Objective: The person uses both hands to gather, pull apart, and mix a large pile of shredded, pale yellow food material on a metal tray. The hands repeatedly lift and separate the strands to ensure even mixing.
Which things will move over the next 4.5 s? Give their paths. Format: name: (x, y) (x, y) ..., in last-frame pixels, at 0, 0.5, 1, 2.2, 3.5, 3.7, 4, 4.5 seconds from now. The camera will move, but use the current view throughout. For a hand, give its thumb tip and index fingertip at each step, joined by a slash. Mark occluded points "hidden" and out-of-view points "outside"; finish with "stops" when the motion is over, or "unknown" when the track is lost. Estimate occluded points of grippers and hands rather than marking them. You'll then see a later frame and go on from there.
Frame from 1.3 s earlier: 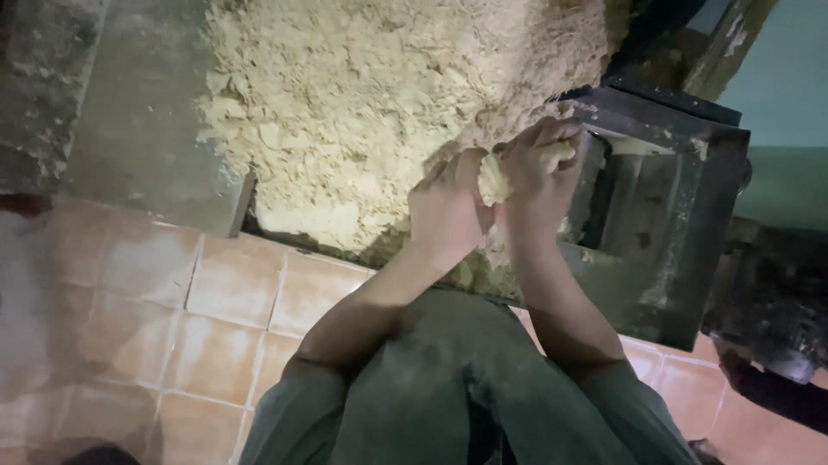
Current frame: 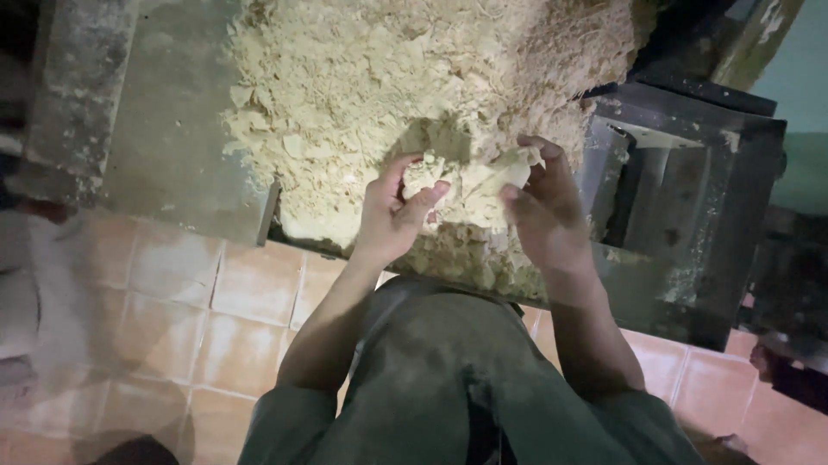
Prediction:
clump of pale yellow dough scraps: (476, 187) (515, 208) (540, 205) (557, 227) (533, 198) (553, 216) (538, 235) (534, 213)
left hand: (438, 187)/(421, 159) (492, 166)/(469, 156) (557, 196)/(525, 162) (574, 244)/(575, 187) (516, 171)/(525, 161) (563, 264)/(571, 203) (557, 251)/(556, 228) (518, 183)/(522, 202)
right hand: (508, 194)/(523, 147) (533, 217)/(557, 176) (549, 202)/(545, 183) (587, 168)/(558, 152) (517, 185)/(523, 192) (528, 186)/(530, 193) (527, 187)/(530, 211) (534, 191)/(546, 218)

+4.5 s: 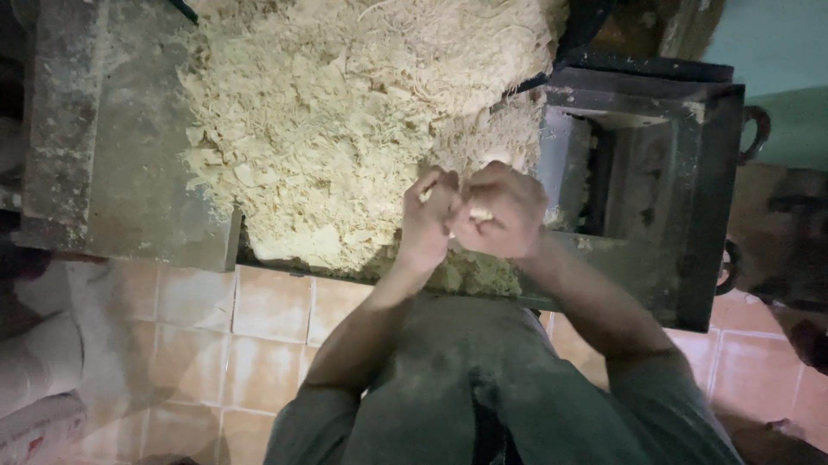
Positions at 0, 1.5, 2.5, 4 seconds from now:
clump of pale yellow dough scraps: (468, 211) (454, 247) (450, 212) (484, 246)
left hand: (455, 183)/(462, 201) (416, 171)/(383, 177) (460, 221)/(446, 164) (500, 286)/(506, 279)
right hand: (458, 191)/(475, 215) (449, 267)/(457, 270) (460, 219)/(473, 200) (465, 228)/(456, 240)

